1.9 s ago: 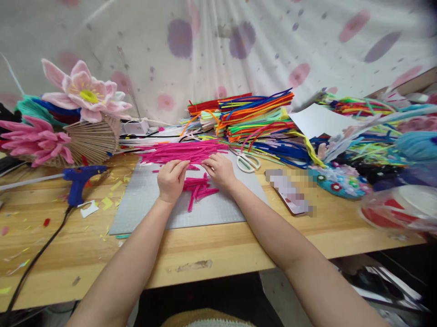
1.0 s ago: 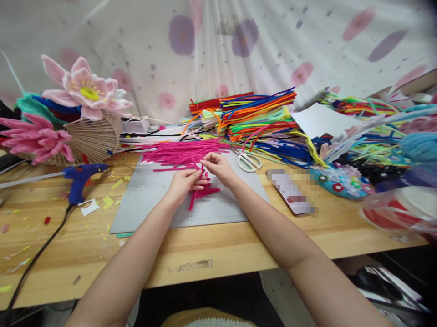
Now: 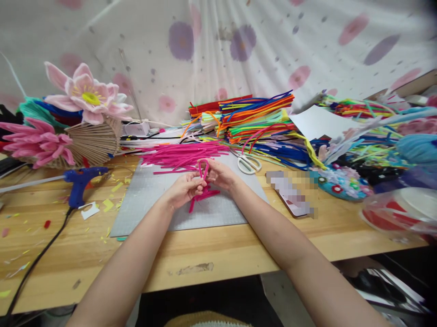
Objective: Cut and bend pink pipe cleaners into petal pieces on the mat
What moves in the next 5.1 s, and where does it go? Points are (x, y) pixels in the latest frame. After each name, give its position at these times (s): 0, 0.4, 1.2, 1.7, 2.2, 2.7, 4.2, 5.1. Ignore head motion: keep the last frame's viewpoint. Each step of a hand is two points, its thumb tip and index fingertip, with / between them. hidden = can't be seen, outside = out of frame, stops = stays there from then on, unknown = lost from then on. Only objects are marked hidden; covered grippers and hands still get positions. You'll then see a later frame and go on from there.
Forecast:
pink pipe cleaner: (203, 164) (206, 171) (199, 171) (195, 181) hidden hidden hidden hidden
pink pipe cleaner: (175, 172) (175, 172) (175, 172) (179, 171) (198, 167) (199, 166) (207, 173) hidden
left hand: (222, 180)/(220, 175) (221, 182)/(218, 175) (210, 177)/(206, 172) (190, 173)/(187, 173) (207, 167)/(205, 166) (213, 168)/(214, 169) (222, 183)/(223, 183) (196, 167)/(195, 168)
right hand: (222, 161)/(216, 161) (222, 161)/(221, 161) (222, 159)/(226, 162) (214, 178)/(219, 181) (217, 168)/(218, 170) (217, 162)/(220, 166) (223, 160)/(226, 162) (223, 164)/(225, 154)

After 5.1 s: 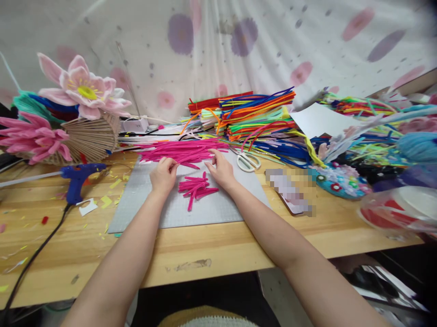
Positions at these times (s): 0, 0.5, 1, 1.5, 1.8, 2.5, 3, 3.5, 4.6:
pink pipe cleaner: (193, 161) (198, 152) (198, 156) (201, 162) (204, 164) (203, 166) (195, 166) hidden hidden
left hand: (195, 164)/(194, 165) (211, 165)/(210, 166) (216, 174)/(215, 174) (220, 178)/(217, 182) (219, 178)/(220, 183) (218, 176)/(218, 180) (204, 170)/(203, 173) (191, 160)/(188, 158) (188, 161)/(189, 160)
right hand: (222, 161)/(224, 151) (217, 158)/(220, 164) (216, 159)/(219, 164) (221, 156)/(214, 159) (224, 156)/(219, 158) (223, 155)/(223, 155) (220, 158)/(223, 161) (224, 155)/(229, 162) (220, 164)/(223, 168)

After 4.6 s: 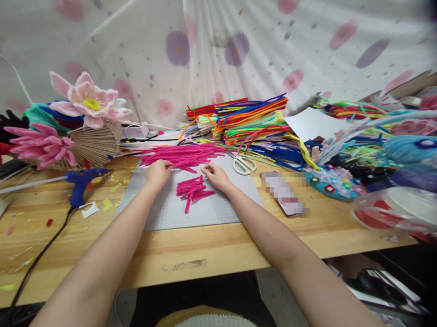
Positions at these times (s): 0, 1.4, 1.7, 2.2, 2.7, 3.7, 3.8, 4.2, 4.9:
pink pipe cleaner: (184, 164) (193, 168) (195, 165) (198, 170) (201, 172) (188, 181) hidden hidden hidden
left hand: (187, 165)/(188, 164) (211, 177)/(213, 178) (210, 175)/(209, 179) (212, 177)/(211, 181) (214, 180)/(215, 182) (188, 167)/(185, 171) (193, 166)/(188, 164) (194, 157)/(194, 156) (216, 175)/(217, 175)
right hand: (217, 168)/(220, 171) (209, 166)/(215, 169) (217, 156)/(212, 159) (217, 159)/(216, 162) (218, 161)/(222, 163) (209, 178)/(213, 180) (212, 170)/(216, 176) (222, 162)/(224, 154) (215, 162)/(219, 164)

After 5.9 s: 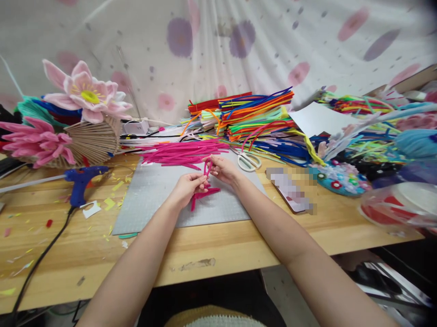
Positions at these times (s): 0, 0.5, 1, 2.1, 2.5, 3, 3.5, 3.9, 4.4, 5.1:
pink pipe cleaner: (207, 166) (210, 169) (191, 174) hidden hidden hidden hidden hidden hidden hidden
pink pipe cleaner: hidden hidden hidden (193, 162) (199, 162) (198, 163) (198, 166) (204, 166) (207, 170) (206, 171)
left hand: (226, 176)/(224, 178) (229, 179)/(228, 180) (197, 170)/(197, 165) (201, 166)/(204, 160) (206, 169)/(208, 166) (217, 171)/(219, 172) (220, 176)/(220, 178) (224, 178)/(223, 181) (221, 180)/(225, 180) (219, 175)/(220, 175)
right hand: (225, 154)/(220, 160) (226, 155)/(228, 160) (211, 171)/(216, 174) (219, 166)/(217, 156) (224, 157)/(224, 159) (218, 160)/(224, 164) (215, 166)/(221, 170) (223, 159)/(220, 164) (222, 157)/(219, 164) (224, 157)/(230, 163)

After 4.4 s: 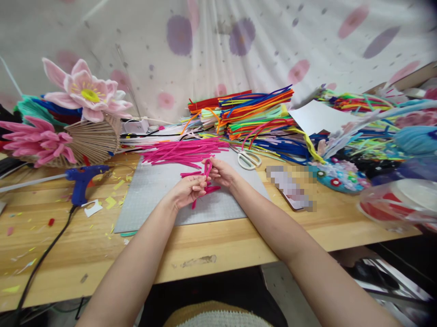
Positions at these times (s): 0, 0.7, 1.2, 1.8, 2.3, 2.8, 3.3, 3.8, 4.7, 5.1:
pink pipe cleaner: (208, 168) (207, 169) (192, 175) hidden hidden hidden hidden hidden hidden hidden
pink pipe cleaner: hidden hidden hidden (188, 162) (196, 163) (201, 160) (197, 163) (198, 167) (205, 169) (205, 167)
left hand: (222, 178)/(225, 178) (219, 174)/(221, 174) (186, 167)/(181, 159) (184, 165)/(183, 165) (206, 167)/(209, 165) (209, 167)/(212, 165) (218, 172)/(223, 174) (223, 182)/(225, 181) (222, 179)/(224, 181) (221, 180)/(223, 178)
right hand: (222, 155)/(219, 162) (225, 155)/(230, 162) (219, 159)/(215, 166) (227, 155)/(220, 163) (220, 161)/(219, 162) (223, 153)/(225, 159) (218, 159)/(221, 163) (215, 162)/(219, 165) (221, 156)/(216, 164) (222, 158)/(220, 162)

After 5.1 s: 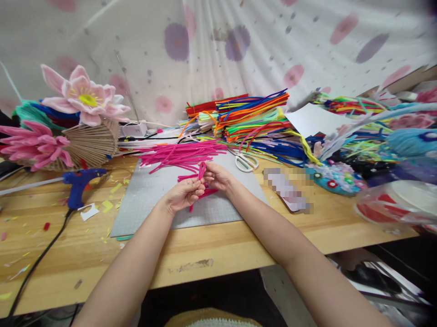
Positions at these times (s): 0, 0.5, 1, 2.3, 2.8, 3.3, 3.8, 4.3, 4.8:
pink pipe cleaner: (202, 170) (203, 172) (191, 172) (191, 173) hidden hidden hidden hidden hidden
pink pipe cleaner: hidden hidden hidden hidden hidden hidden (181, 163) (195, 162) (199, 160)
left hand: (218, 183)/(220, 180) (218, 183)/(221, 180) (200, 169)/(201, 169) (199, 171)/(197, 174) (183, 167)/(181, 167) (185, 167)/(183, 161) (184, 167)/(185, 167) (200, 163)/(203, 163) (210, 171)/(212, 173)

